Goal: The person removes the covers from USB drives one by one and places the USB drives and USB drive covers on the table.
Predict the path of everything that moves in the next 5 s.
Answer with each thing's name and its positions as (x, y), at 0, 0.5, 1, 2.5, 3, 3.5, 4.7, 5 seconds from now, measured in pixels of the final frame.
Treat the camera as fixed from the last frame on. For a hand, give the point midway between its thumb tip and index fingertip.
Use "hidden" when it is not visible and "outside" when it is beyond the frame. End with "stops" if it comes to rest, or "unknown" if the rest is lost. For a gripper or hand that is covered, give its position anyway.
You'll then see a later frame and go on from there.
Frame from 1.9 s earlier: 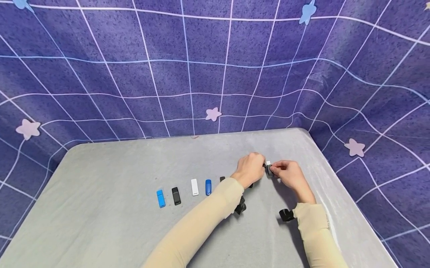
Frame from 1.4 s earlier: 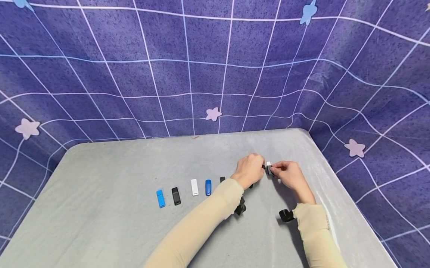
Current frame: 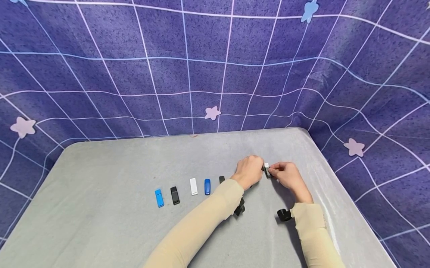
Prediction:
left hand: (255, 170) (256, 170) (256, 170) (256, 168) (254, 167) (236, 179) (197, 227) (194, 228)
right hand: (265, 170) (265, 170) (265, 170) (266, 170) (266, 171) (266, 176) (245, 184) (243, 185)

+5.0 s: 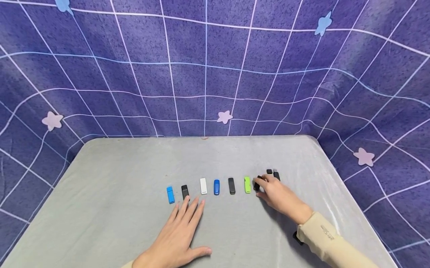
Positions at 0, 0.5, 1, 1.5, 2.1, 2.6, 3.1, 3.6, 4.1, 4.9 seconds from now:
black USB drive: (257, 185) (263, 187) (265, 195) (255, 195) (233, 199) (223, 205) (220, 209) (226, 205) stops
left hand: (204, 224) (202, 225) (200, 222) (197, 215) (208, 205) (214, 208) (215, 215) (213, 214) (209, 215) (208, 213)
right hand: (251, 187) (258, 191) (264, 197) (251, 194) (229, 197) (221, 203) (216, 207) (215, 208) (216, 212) (220, 212)

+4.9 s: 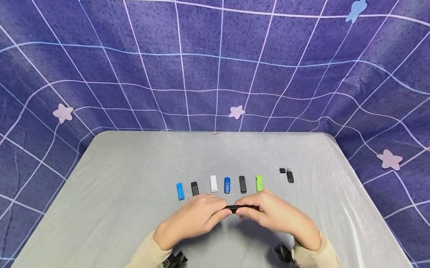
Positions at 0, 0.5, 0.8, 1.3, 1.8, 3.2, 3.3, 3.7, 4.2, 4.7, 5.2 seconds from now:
black USB drive: (241, 208) (239, 207) (238, 210) (239, 210) (239, 210) (235, 210) (235, 211) (233, 213) (238, 212) stops
right hand: (232, 215) (224, 212) (226, 218) (228, 219) (232, 219) (225, 219) (225, 220) (223, 222) (224, 220) (229, 219) (232, 220)

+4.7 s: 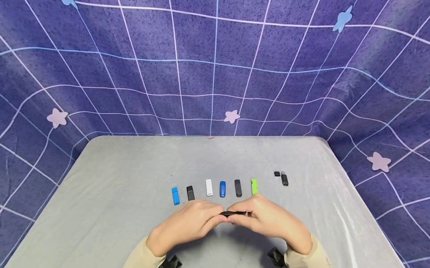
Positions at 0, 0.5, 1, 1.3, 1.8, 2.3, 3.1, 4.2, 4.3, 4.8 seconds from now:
black USB drive: (234, 213) (236, 214) (236, 217) (234, 219) (235, 228) (275, 198) (284, 180) (280, 165) (279, 164) (275, 166)
small black USB cap: hidden hidden hidden hidden hidden hidden (223, 189) (257, 164) (258, 163) (261, 164)
left hand: (214, 221) (215, 222) (216, 225) (216, 229) (214, 234) (187, 210) (222, 189) (253, 164) (255, 163) (258, 164)
right hand: (224, 222) (227, 223) (227, 226) (222, 227) (223, 235) (268, 202) (278, 182) (275, 166) (275, 166) (271, 168)

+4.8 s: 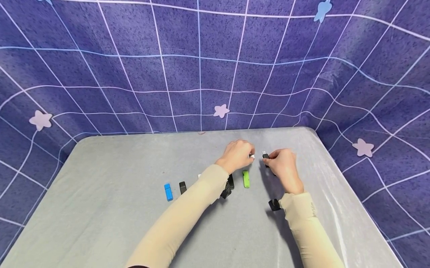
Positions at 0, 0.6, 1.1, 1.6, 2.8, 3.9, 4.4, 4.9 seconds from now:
black USB drive: (265, 158) (262, 165) (263, 166) (263, 168) stops
small black USB cap: (251, 156) (254, 160) (256, 162) stops
left hand: (248, 156) (250, 161) (251, 165) (251, 165) (245, 164) (199, 219) (194, 227) (195, 229)
right hand: (261, 159) (259, 167) (257, 170) (258, 172) (262, 169) (238, 186) (233, 179) (239, 185)

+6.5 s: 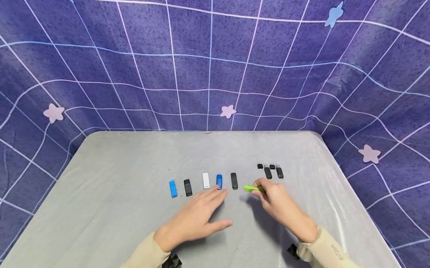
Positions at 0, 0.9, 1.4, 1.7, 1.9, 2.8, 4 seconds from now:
lime green USB drive: (253, 188) (229, 180) (226, 182) (226, 184) (227, 184) (225, 192) (226, 193)
left hand: (226, 205) (224, 180) (216, 189) (213, 193) (215, 193) (216, 202) (213, 201)
right hand: (248, 190) (222, 182) (219, 184) (219, 187) (220, 187) (223, 200) (221, 201)

